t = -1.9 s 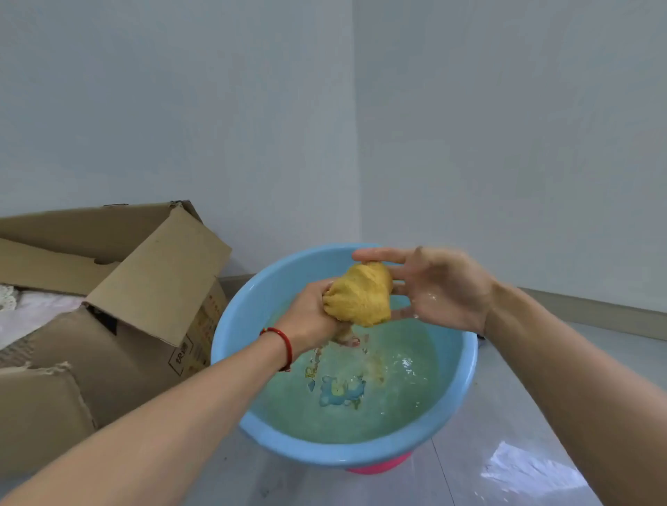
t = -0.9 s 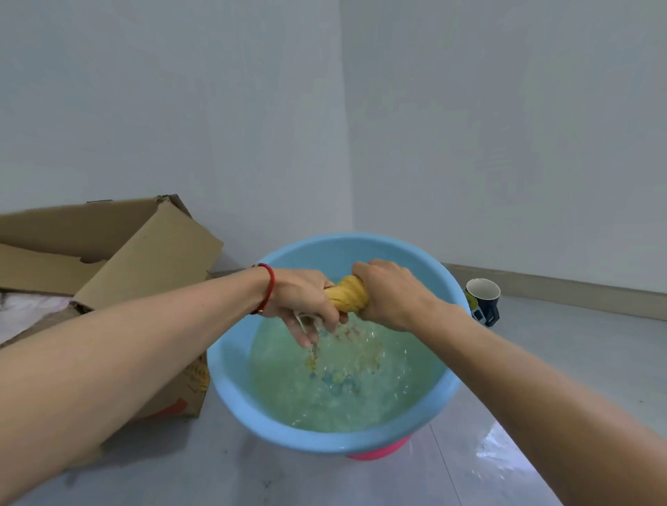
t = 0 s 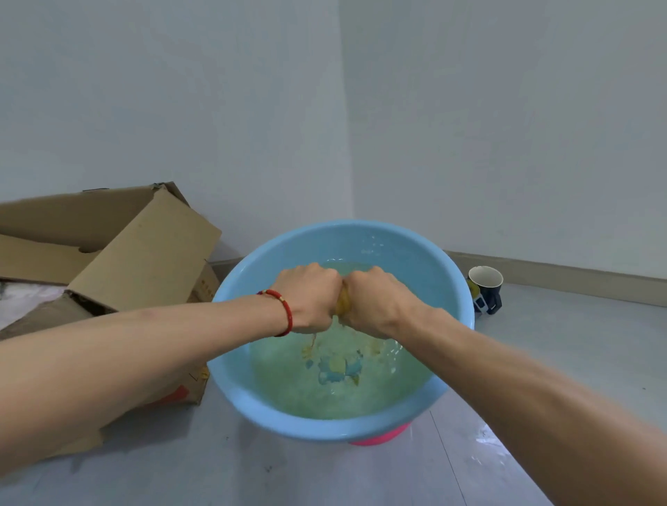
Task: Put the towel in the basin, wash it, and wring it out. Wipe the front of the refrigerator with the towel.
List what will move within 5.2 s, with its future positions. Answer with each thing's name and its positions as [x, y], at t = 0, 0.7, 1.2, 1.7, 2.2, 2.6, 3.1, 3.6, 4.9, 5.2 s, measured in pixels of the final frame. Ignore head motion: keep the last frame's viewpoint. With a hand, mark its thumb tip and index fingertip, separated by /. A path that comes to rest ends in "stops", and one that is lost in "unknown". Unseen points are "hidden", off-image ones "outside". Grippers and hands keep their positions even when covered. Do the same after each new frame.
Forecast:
yellow towel with white trim: [342, 302] [351, 319] [352, 301] [355, 301] [342, 286] [512, 272] outside hidden hidden hidden
left hand: [317, 301]/[322, 304] [300, 284]/[312, 287] [317, 259]/[326, 267] [342, 323]/[330, 321] [349, 321]/[335, 314] [481, 271]/[499, 230] outside unknown
right hand: [350, 310]/[350, 310] [336, 298]/[331, 317] [328, 309]/[313, 301] [364, 300]/[355, 288] [347, 290]/[348, 274] [515, 257]/[500, 283] unknown

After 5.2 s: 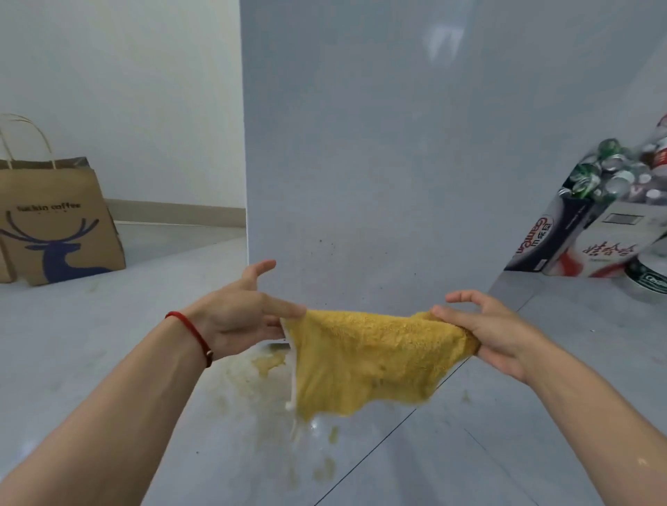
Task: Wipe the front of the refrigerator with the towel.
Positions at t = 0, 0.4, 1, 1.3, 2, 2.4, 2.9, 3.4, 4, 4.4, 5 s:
yellow towel with white trim: [370, 357] [360, 346] [369, 395] [365, 318] [291, 221] [383, 256] [428, 254] [427, 263] [377, 267] [381, 273] [379, 295]
left hand: [302, 318]/[284, 262] [282, 328]/[292, 327] [366, 327]/[357, 334] [356, 340]/[371, 308] [219, 308]/[224, 286] [204, 319]/[209, 297] [284, 274]/[291, 254] [344, 275]/[355, 263] [318, 311]/[323, 305] [236, 329]/[244, 323] [187, 347]/[195, 340]
right hand: [430, 317]/[435, 305] [428, 341]/[431, 347] [356, 351]/[336, 342] [365, 311]/[340, 325] [261, 230]/[277, 197] [350, 261]/[381, 237] [417, 241]/[447, 240] [423, 260]/[448, 245] [375, 273]/[394, 262] [364, 279]/[390, 252] [355, 299]/[377, 277]

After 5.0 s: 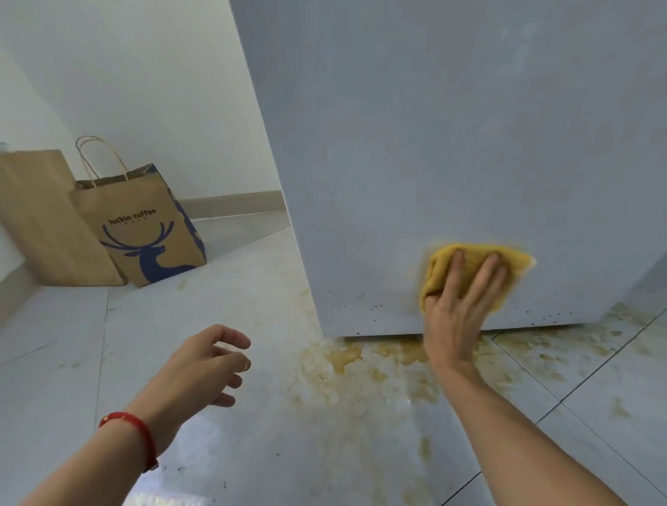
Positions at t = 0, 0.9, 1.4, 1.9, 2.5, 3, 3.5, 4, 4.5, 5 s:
yellow towel with white trim: [474, 275] hidden hidden [337, 320] [349, 324] [512, 283] [609, 293] [586, 309] [436, 318] [285, 324]
left hand: [239, 359]/[247, 350] [249, 364]/[253, 352] [241, 383]/[247, 368] [261, 373]/[266, 360] [283, 366]/[289, 352] [394, 315]/[418, 309] [466, 304]/[498, 290] [443, 344]/[471, 337] [327, 361]/[353, 350] [199, 399]/[221, 382]

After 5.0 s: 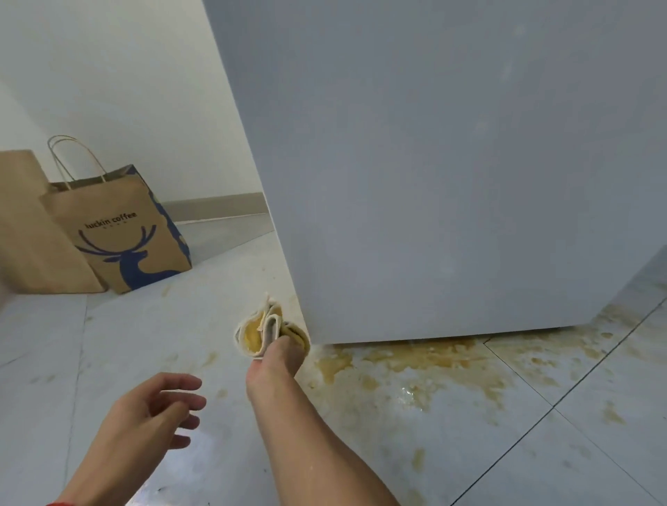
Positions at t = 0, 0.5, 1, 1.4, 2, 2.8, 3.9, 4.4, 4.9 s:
yellow towel with white trim: [271, 330] [256, 396] [91, 420] [230, 346] [327, 287] [330, 303] [544, 252] [375, 305] [362, 326]
left hand: [176, 415]/[200, 396] [226, 404]/[235, 403] [30, 442]/[22, 423] [186, 362]/[194, 332] [290, 282]/[287, 263] [229, 375]/[203, 331] [270, 369]/[284, 342] [246, 371]/[243, 357] [176, 415]/[178, 392]
right hand: [272, 343]/[275, 323] [286, 377]/[247, 380] [122, 390]/[113, 368] [271, 316]/[255, 294] [383, 217]/[308, 245] [345, 328]/[307, 309] [505, 275]/[549, 239] [410, 330]/[404, 314] [395, 307]/[370, 309]

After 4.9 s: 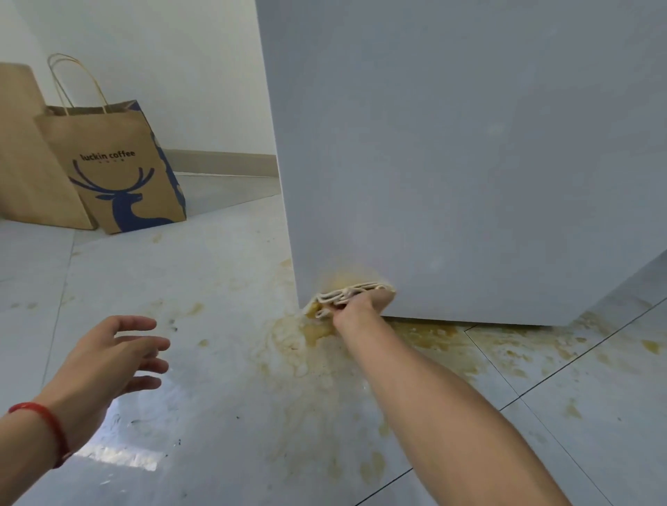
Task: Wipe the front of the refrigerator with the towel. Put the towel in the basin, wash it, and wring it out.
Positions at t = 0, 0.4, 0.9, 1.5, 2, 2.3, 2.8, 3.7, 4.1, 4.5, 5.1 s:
yellow towel with white trim: [346, 298] [318, 297] [131, 343] hidden hidden hidden hidden hidden hidden hidden hidden
left hand: [154, 353]/[157, 331] [160, 343]/[161, 327] [27, 376]/[34, 357] unknown
right hand: [382, 284]/[357, 283] [355, 282]/[334, 288] [172, 304]/[120, 315] unknown

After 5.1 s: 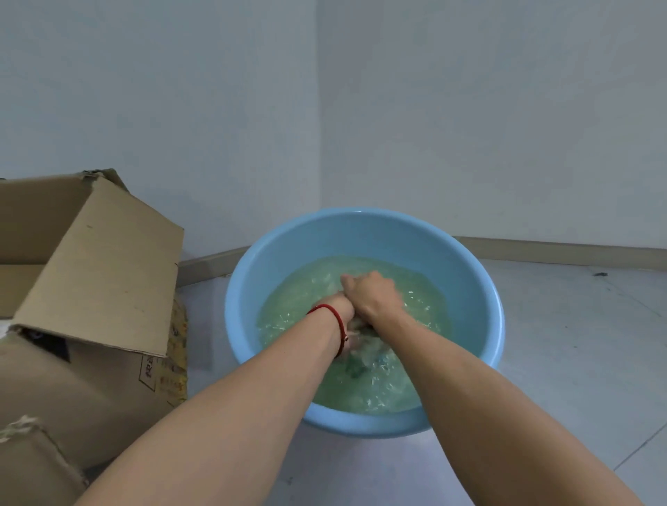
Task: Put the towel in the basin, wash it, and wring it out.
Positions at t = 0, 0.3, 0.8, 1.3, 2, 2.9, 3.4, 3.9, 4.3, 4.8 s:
yellow towel with white trim: [360, 330] [353, 322] [362, 305] [361, 250] [384, 263] [367, 302] [376, 280] [362, 300] [365, 298] [369, 283]
left hand: [353, 293]/[359, 308] [363, 306]/[357, 322] [366, 279]/[358, 296] [381, 215]/[390, 231] [420, 301]/[402, 280] [355, 326]/[350, 318] [347, 257]/[360, 258] [352, 307]/[344, 305] [346, 320]/[343, 312] [342, 266]/[357, 268]
right hand: [348, 278]/[354, 296] [367, 286]/[377, 295] [363, 266]/[369, 284] [357, 291]/[362, 235] [392, 257]/[379, 231] [371, 318]/[362, 296] [378, 239]/[358, 270] [373, 304]/[372, 298] [369, 326]/[375, 301] [355, 315]/[361, 309]

